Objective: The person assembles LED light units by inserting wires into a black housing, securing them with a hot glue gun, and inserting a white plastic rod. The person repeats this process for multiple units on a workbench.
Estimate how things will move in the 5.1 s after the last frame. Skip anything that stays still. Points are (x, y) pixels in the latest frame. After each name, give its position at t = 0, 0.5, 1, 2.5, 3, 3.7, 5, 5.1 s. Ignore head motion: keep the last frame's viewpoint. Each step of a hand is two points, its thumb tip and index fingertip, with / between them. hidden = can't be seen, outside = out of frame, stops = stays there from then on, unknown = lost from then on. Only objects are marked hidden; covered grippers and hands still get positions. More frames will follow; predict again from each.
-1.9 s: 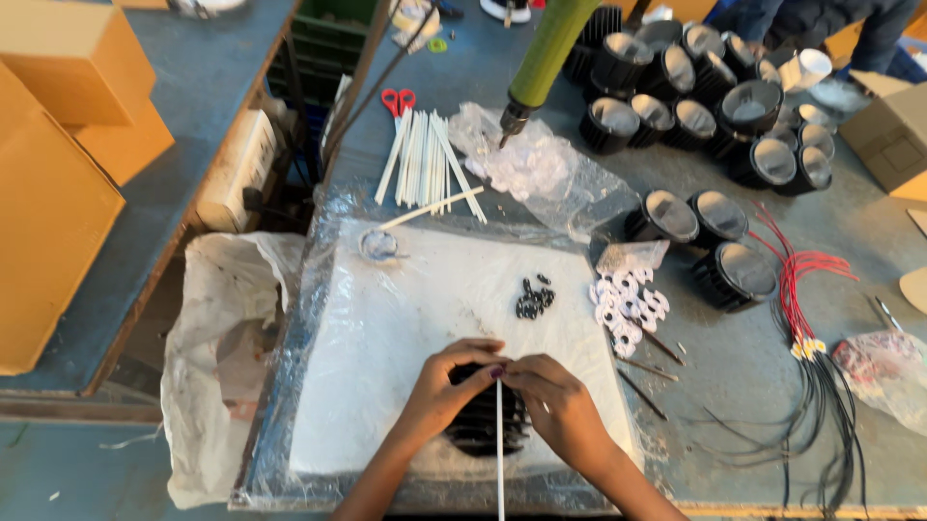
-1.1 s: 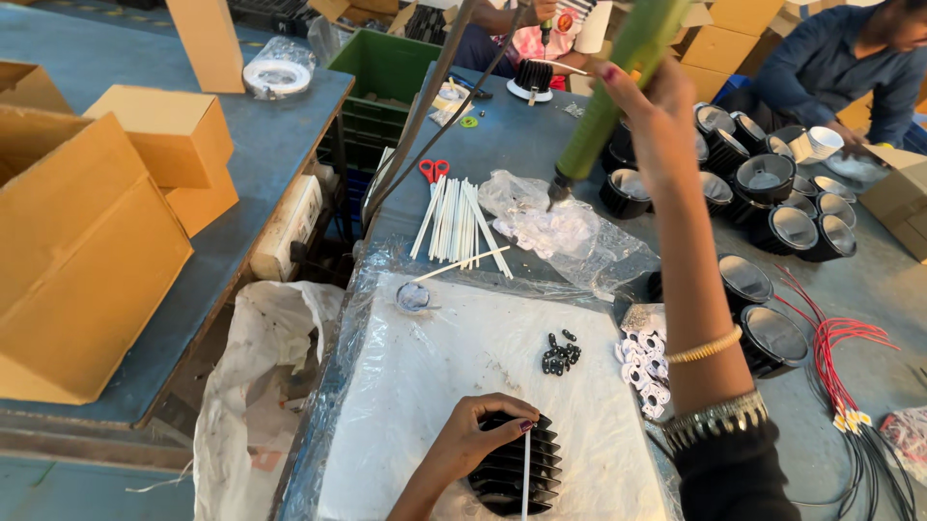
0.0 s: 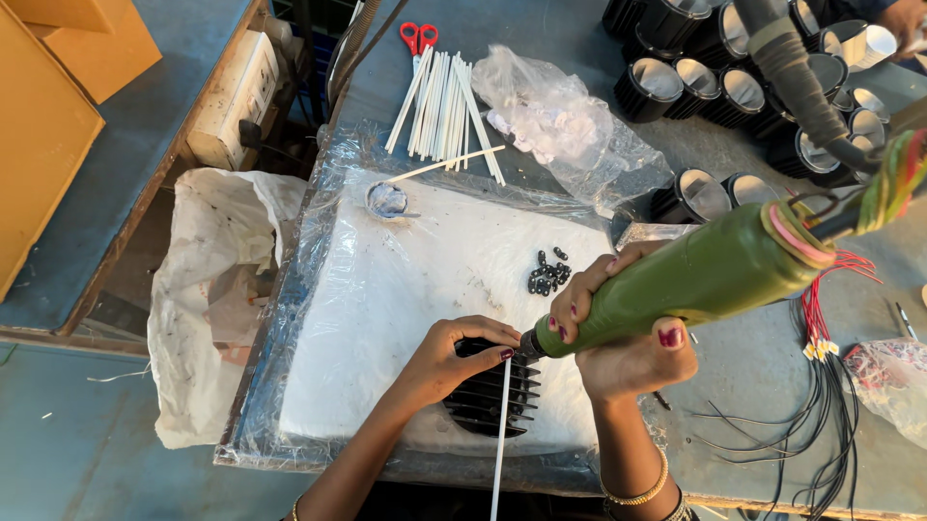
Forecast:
green electric screwdriver: (674, 281) (668, 272) (664, 265) (639, 253) (674, 257) (694, 267) (676, 259) (681, 250)
left hand: (506, 358)/(514, 347) (506, 354)/(514, 345) (499, 355)/(517, 343) (489, 438)/(495, 330) (487, 436)/(496, 331) (486, 440)/(497, 336) (490, 434)/(498, 332) (491, 435)/(501, 332)
right hand: (669, 323)/(620, 265) (658, 314)/(612, 261) (657, 312)/(609, 254) (546, 280)/(574, 254) (585, 276)/(614, 252) (598, 276)/(626, 256) (598, 267)/(618, 252) (584, 260)/(609, 251)

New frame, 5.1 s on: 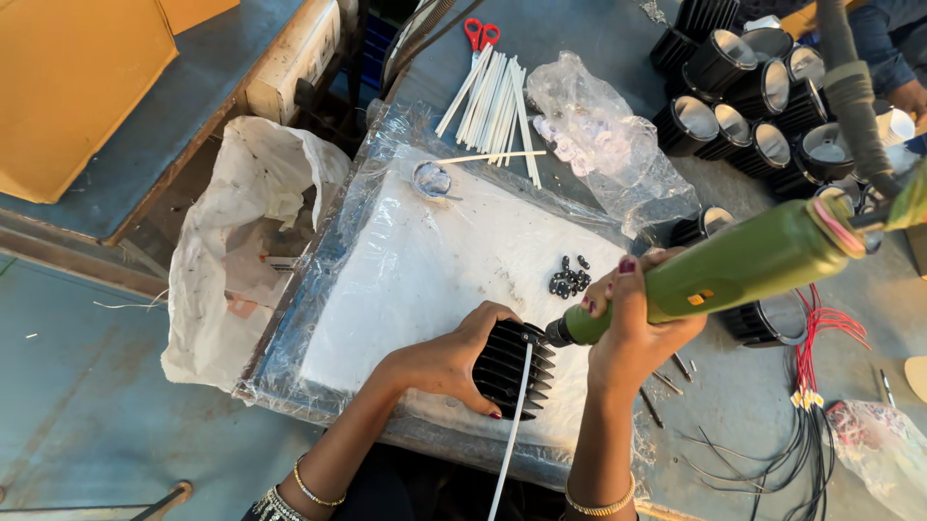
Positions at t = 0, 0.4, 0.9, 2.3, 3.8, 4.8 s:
black finned lamp housing with white-sleeved wire: (511, 369) (511, 371) (501, 338) (517, 375) stops
green electric screwdriver: (713, 272) (711, 303) (804, 175) (706, 285) (730, 278) (734, 300)
left hand: (495, 421)/(518, 326) (495, 422)/(514, 325) (499, 325)/(506, 295) (502, 427)/(518, 326) stops
right hand: (627, 263)/(652, 259) (622, 288)/(646, 278) (737, 191)/(753, 191) (614, 285)/(640, 266) (757, 325)/(656, 277) (745, 337)/(670, 283)

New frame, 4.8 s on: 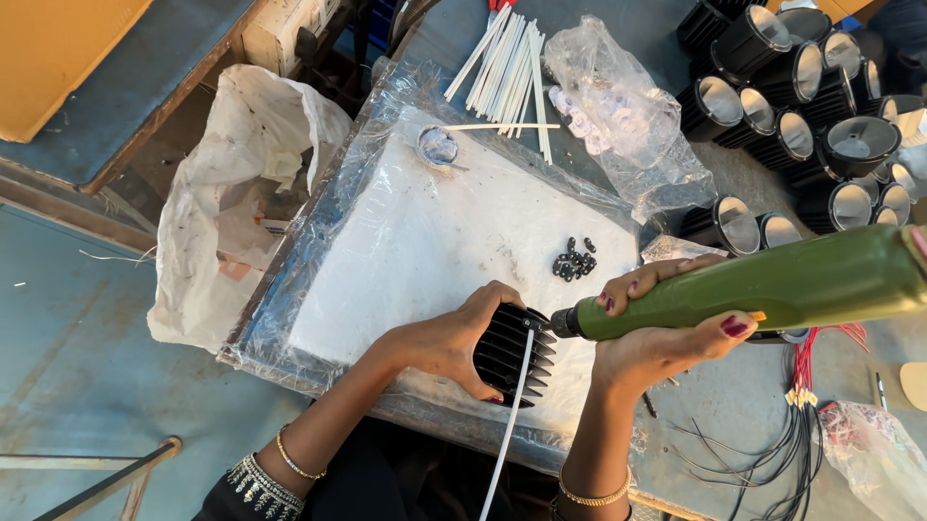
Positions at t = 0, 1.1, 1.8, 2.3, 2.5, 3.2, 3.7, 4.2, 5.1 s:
black finned lamp housing with white-sleeved wire: (514, 355) (514, 353) (498, 356) (514, 361) (515, 353) (681, 343) (748, 59) (715, 57) (692, 62)
green electric screwdriver: (746, 292) (731, 296) (685, 290) (674, 236) (789, 153) outside stops
empty black finned lamp housing: (775, 313) (775, 313) (775, 313) (775, 313) (775, 313) (775, 313) (775, 313) (775, 313) (654, 351)
left hand: (495, 405)/(515, 309) (493, 411)/(515, 313) (473, 390)/(494, 310) (469, 392)/(494, 302) (477, 343)/(492, 282) (580, 273)/(632, 312) (560, 303)/(574, 329) (560, 309)/(564, 329) (598, 280)/(597, 285)
right hand: (763, 332)/(684, 271) (752, 340)/(672, 278) (668, 329)/(609, 275) (681, 261)/(616, 227) (819, 170)/(724, 159) (665, 309)/(672, 302) (730, 69)/(723, 88) (701, 40)/(687, 52) (629, 393)/(648, 381)

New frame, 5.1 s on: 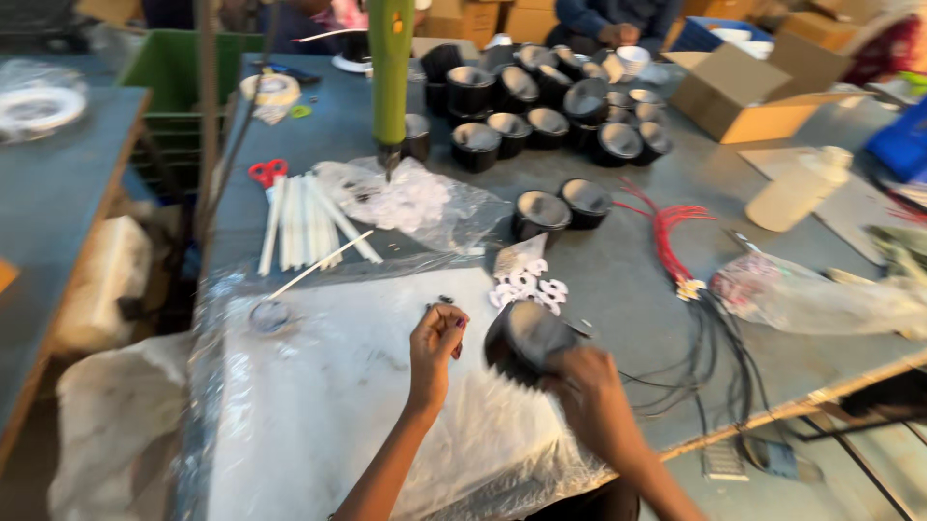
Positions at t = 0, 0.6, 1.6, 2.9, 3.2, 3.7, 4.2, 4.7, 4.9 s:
empty black finned lamp housing: (529, 344) (431, 420) (430, 422) (484, 398) stops
left hand: (461, 321)/(465, 324) (413, 416)/(398, 387) (392, 461)/(382, 443) (367, 355)/(375, 350) (404, 354)/(408, 369) (402, 372)/(395, 372) (388, 373)/(385, 363) (388, 366)/(377, 357) (383, 363)/(377, 361)
right hand: (549, 388)/(553, 368) outside/(427, 517) outside (483, 451)/(502, 425) stops

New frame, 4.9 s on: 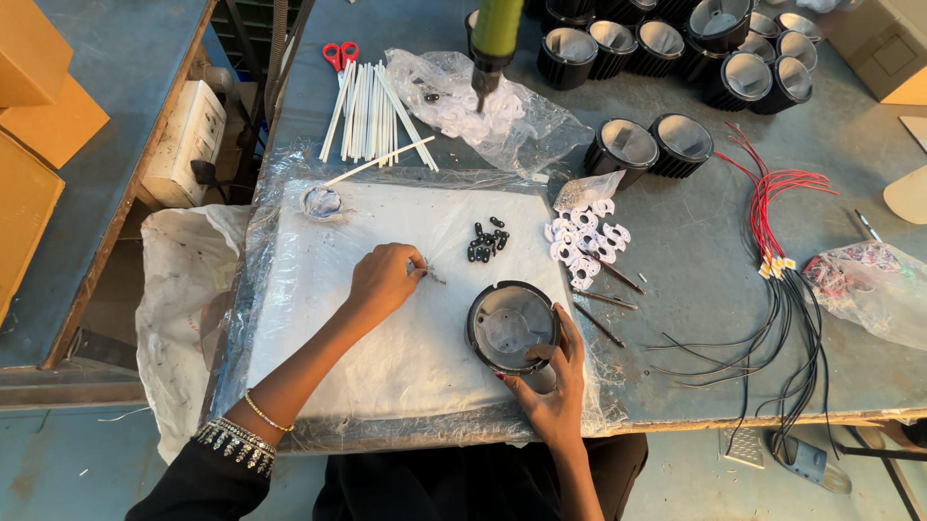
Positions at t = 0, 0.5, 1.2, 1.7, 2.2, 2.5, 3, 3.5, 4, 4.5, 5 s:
LED chip with red and black wires: hidden hidden hidden hidden hidden hidden hidden (788, 269) (858, 200) (514, 386) (436, 340)
left hand: (424, 273)/(419, 270) (444, 279)/(429, 272) (439, 277)/(434, 260) (439, 283)/(436, 261) (439, 275)/(430, 259) (435, 284)/(432, 277) (427, 272)/(441, 253) (430, 304)/(446, 275) (436, 291)/(453, 269) (477, 395)/(508, 353) (420, 339)/(429, 353)
right hand: (502, 376)/(525, 355) (500, 375)/(525, 355) (503, 374)/(526, 354) (506, 370)/(527, 354) (500, 373)/(526, 355) (496, 378)/(524, 358) (667, 285)/(680, 260) (803, 265)/(807, 267) (883, 201)/(892, 202) (555, 394)/(553, 378) (373, 235)/(365, 206)

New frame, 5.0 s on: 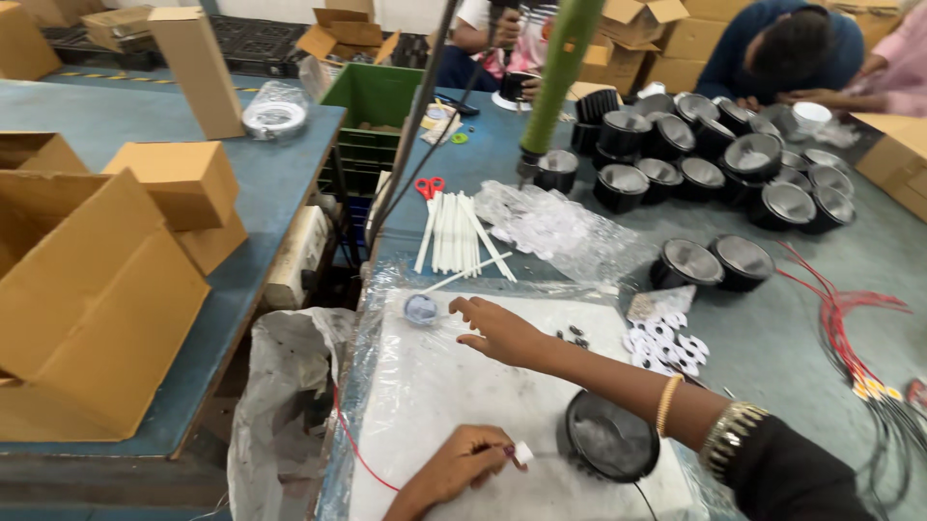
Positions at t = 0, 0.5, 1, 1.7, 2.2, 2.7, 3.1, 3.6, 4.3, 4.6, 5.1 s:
LED chip with red and black wires: (523, 453) (521, 446) (521, 445) (515, 438) (518, 439) (519, 440) (515, 435) (505, 418) (503, 418) (488, 404) (476, 394)
small paste applicator stick: (442, 317) (436, 315) (425, 309) (435, 309) (431, 315) (423, 315) (424, 316) (427, 314) (425, 307) (451, 308) (495, 371)
left hand: (508, 451)/(515, 467) (507, 440)/(502, 469) (507, 439)/(501, 468) (501, 434)/(498, 462) (502, 434)/(499, 462) (504, 436)/(501, 465) (499, 431)/(499, 459) (489, 419)/(488, 446) (489, 419)/(486, 445) (473, 406)/(472, 431) (462, 400)/(464, 425)
right hand: (461, 342)/(454, 315) (446, 324)/(443, 316) (432, 307)/(426, 308) (447, 305)/(442, 308) (440, 317)/(437, 321) (432, 317)/(429, 323) (437, 320)/(431, 323) (437, 316)/(429, 315) (439, 300)/(429, 304) (467, 302)/(459, 304) (520, 373)/(512, 365)

